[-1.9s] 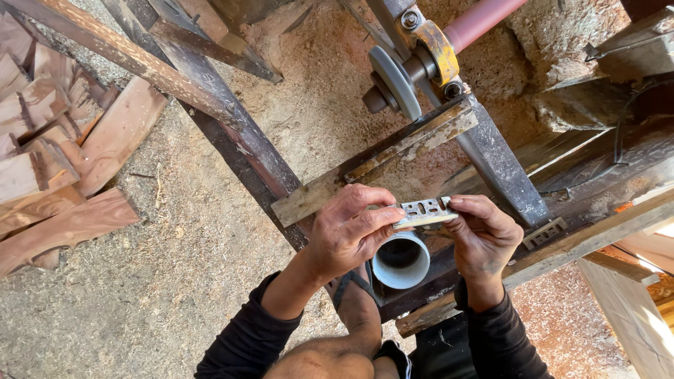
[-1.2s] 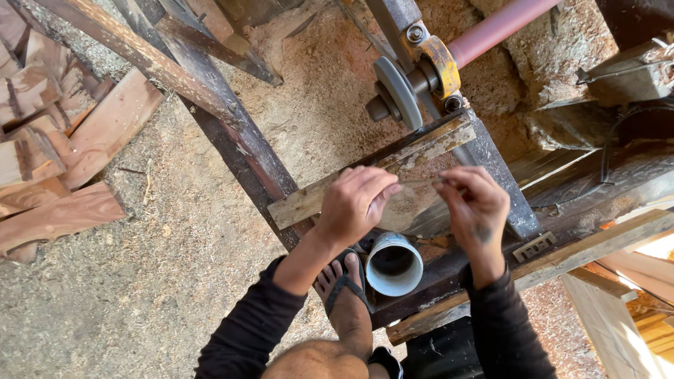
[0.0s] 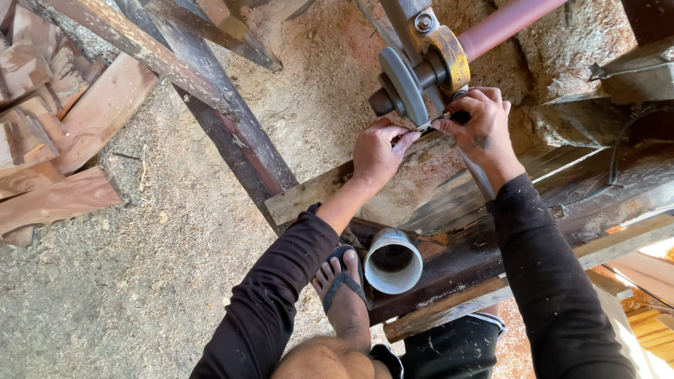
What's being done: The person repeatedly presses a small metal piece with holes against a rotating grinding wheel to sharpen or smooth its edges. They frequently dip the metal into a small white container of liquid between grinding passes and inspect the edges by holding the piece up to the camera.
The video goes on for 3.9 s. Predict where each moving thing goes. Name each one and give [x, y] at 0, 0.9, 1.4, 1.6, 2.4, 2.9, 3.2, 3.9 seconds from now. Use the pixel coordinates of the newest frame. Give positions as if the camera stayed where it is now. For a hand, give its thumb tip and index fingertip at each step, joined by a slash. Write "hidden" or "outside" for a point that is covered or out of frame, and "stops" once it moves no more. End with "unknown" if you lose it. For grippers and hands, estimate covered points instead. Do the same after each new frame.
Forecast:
small metal blade with holes: [423, 127] [432, 124] [426, 126] [423, 127] [404, 138] [425, 227] [426, 239] [424, 245]
left hand: [420, 135]/[411, 133] [416, 141]/[402, 135] [422, 134]/[411, 132] [415, 135]/[407, 135] [391, 147]/[384, 149] [402, 238]/[395, 221] [403, 249]/[400, 234] [409, 261]/[408, 247]
right hand: [431, 129]/[448, 111] [446, 117]/[461, 102] [435, 126]/[451, 109] [435, 128]/[449, 110] [437, 172]/[449, 154] [449, 232]/[456, 214] [449, 247]/[459, 225] [443, 248]/[451, 227]

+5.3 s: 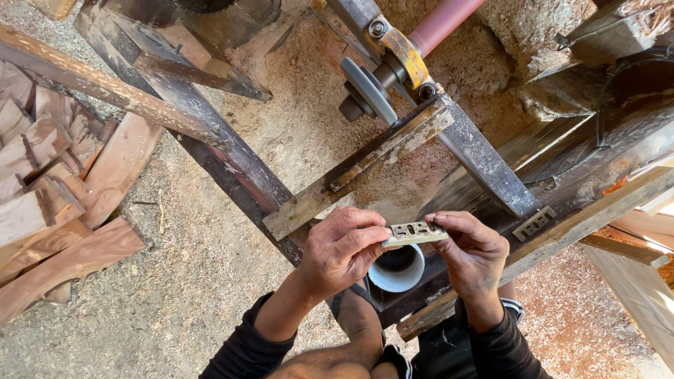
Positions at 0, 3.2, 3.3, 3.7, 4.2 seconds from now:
claw hammer with wooden handle: hidden hidden [529, 214] [247, 230] [210, 190]
left hand: [393, 246]/[386, 233] [382, 214]/[376, 207] [401, 230]/[387, 196] [250, 246]/[224, 225] [207, 210]/[203, 187]

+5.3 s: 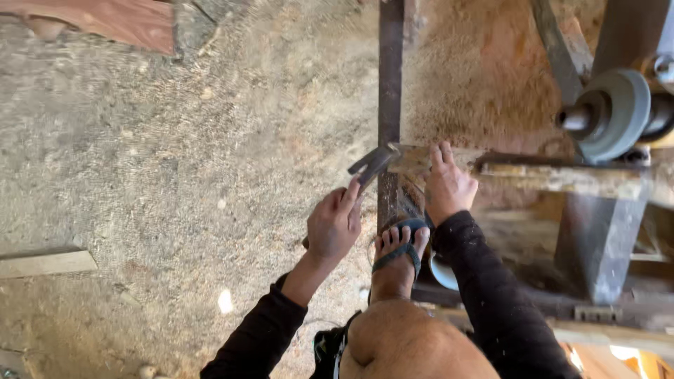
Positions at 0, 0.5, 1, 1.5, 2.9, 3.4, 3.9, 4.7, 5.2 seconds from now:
small metal blade with holes: hidden hidden hidden hidden hidden hidden hidden [501, 225] [541, 225]
claw hammer with wooden handle: [358, 184] [377, 200] [551, 323] outside hidden hidden hidden hidden hidden
left hand: [361, 201]/[355, 176] [384, 227]/[371, 203] [507, 319]/[570, 291] [481, 262]/[505, 231] [509, 311]/[515, 302] [432, 277]/[431, 277] [452, 271]/[452, 268] [499, 231]/[513, 222] [533, 221]/[529, 215]
right hand: [421, 178]/[437, 148] [440, 215]/[455, 198] [550, 328]/[550, 323] outside [553, 306]/[560, 274] [534, 330]/[546, 326] [450, 312]/[450, 299] [507, 259]/[491, 253] [555, 235]/[545, 231]

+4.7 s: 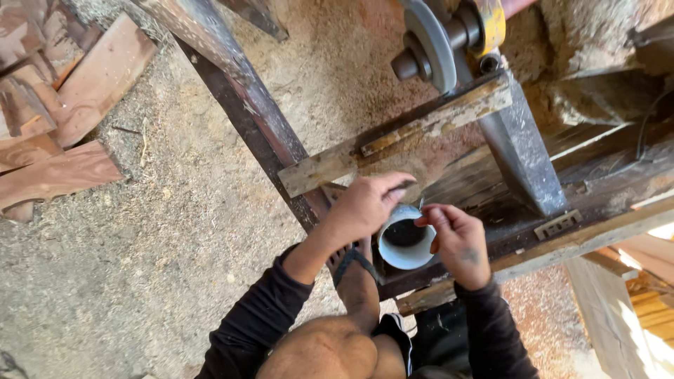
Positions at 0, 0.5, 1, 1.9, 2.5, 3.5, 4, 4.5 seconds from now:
small metal blade with holes: [403, 187] [441, 166] [433, 103] [443, 97] [451, 94] [451, 94] [442, 98] [428, 107]
left hand: [403, 194]/[413, 178] [424, 170]/[421, 165] [414, 107]/[409, 110] [433, 102]/[422, 105] [424, 105]/[416, 104] [442, 104]/[428, 99] [433, 104]/[422, 107] [417, 112]/[406, 116]
right hand: [434, 213]/[423, 212] [462, 167]/[455, 167] [517, 69]/[523, 73] [453, 98]/[466, 80] [465, 88]/[479, 73] [464, 89]/[479, 72] [451, 97]/[483, 69] [437, 103]/[483, 72]

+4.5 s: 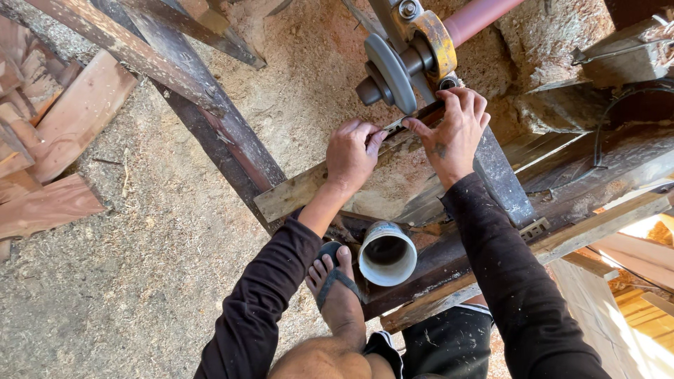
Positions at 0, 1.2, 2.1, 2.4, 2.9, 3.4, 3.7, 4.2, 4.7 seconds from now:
small metal blade with holes: [395, 127] [418, 112] [410, 106] [394, 105] [382, 138] [384, 194] [399, 215] [383, 225] [398, 219]
left hand: [384, 133]/[376, 137] [392, 129]/[378, 125] [402, 110]/[392, 115] [391, 102]/[384, 110] [365, 147]/[367, 145] [357, 211]/[356, 201] [376, 232]/[374, 218] [370, 234]/[366, 219] [384, 232]/[382, 216]
right hand: [403, 124]/[441, 94] [432, 109]/[445, 93] [436, 101]/[452, 80] [443, 83]/[460, 59] [438, 117]/[450, 88] [410, 198]/[413, 178] [420, 223]/[428, 198] [401, 233]/[407, 211] [413, 228]/[421, 207]

